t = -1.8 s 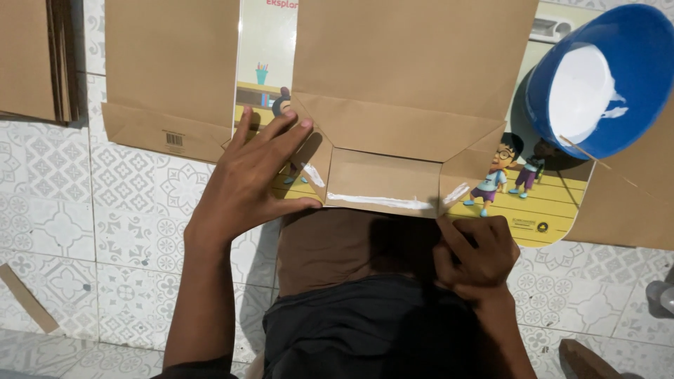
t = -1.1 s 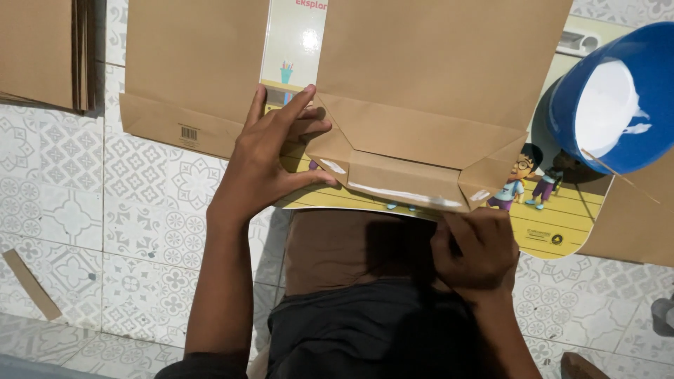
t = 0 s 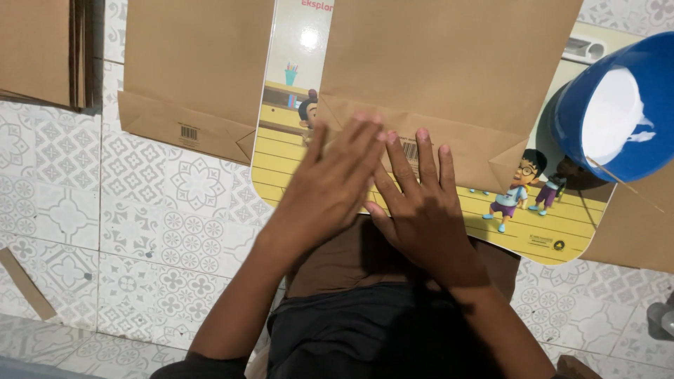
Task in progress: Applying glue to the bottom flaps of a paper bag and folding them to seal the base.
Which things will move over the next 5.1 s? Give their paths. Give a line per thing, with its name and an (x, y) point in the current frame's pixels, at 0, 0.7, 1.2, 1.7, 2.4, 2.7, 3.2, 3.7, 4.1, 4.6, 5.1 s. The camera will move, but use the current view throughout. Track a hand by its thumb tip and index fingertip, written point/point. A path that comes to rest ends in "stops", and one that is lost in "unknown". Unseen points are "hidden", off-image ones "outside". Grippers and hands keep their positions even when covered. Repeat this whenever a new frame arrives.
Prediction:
brown paper bag: (440, 89) (435, 90) (439, 90) (435, 88) (436, 82) (439, 84) (437, 84) (440, 82) (439, 83) (430, 80) (437, 78)
left hand: (374, 175)/(383, 130) (375, 187)/(351, 123) (399, 176)/(397, 119) (385, 183)/(362, 118) (436, 181)/(459, 135) (439, 182)/(452, 128) (437, 179)/(452, 120) (438, 186)/(478, 143) (454, 186)/(484, 140) (453, 186)/(485, 145) (452, 188)/(478, 141)
right hand: (369, 203)/(375, 156) (375, 197)/(416, 137) (388, 201)/(434, 138) (407, 201)/(461, 143) (416, 213)/(468, 155) (413, 204)/(468, 145) (421, 210)/(489, 144) (434, 228)/(480, 174) (439, 229)/(487, 178) (443, 233)/(489, 188) (414, 219)/(485, 157)

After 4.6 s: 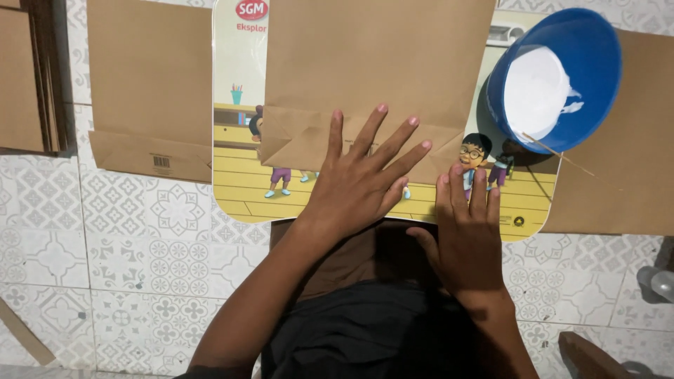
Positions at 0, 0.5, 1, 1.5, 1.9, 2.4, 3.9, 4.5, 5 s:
left hand: (406, 181)/(426, 139) (406, 184)/(420, 137) (410, 190)/(413, 134) (398, 182)/(412, 136) (397, 183)/(414, 136) (354, 186)/(326, 125) (292, 211)/(275, 160) (315, 187)/(311, 138) (337, 179)/(313, 126)
right hand: (408, 228)/(443, 179) (372, 217)/(428, 150) (374, 197)/(441, 136) (379, 223)/(420, 163) (400, 237)/(434, 181) (332, 235)/(367, 163) (296, 215)/(311, 142) (302, 218)/(318, 143) (357, 218)/(397, 148)

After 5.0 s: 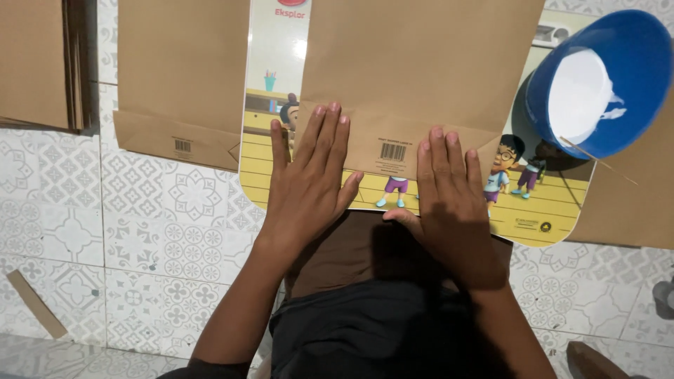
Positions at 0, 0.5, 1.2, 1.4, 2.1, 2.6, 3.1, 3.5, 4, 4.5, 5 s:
left hand: (361, 172)/(341, 115) (406, 176)/(401, 122) (438, 181)/(458, 137) (440, 180)/(458, 134) (436, 183)/(445, 133) (380, 186)/(356, 122) (355, 186)/(335, 124) (335, 193)/(323, 140) (307, 214)/(296, 164) (357, 172)/(358, 125) (391, 170)/(386, 116)
right hand: (380, 212)/(427, 143) (387, 212)/(436, 145) (417, 215)/(455, 157) (428, 223)/(458, 172) (443, 234)/(475, 187) (363, 231)/(394, 166) (330, 217)/(364, 144) (319, 214)/(346, 142) (336, 209)/(367, 138) (348, 210)/(386, 141) (400, 203)/(447, 144)

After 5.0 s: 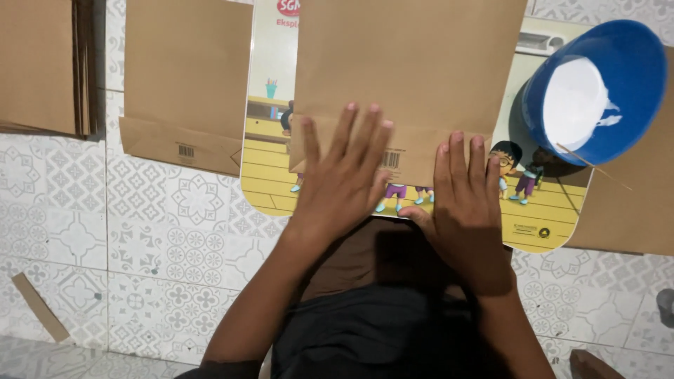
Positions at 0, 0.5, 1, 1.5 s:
left hand: (390, 172)/(384, 120) (425, 174)/(445, 130) (428, 177)/(454, 134) (409, 163)/(412, 112)
right hand: (398, 206)/(444, 148) (423, 222)/(468, 168) (429, 226)/(473, 172) (429, 231)/(479, 177)

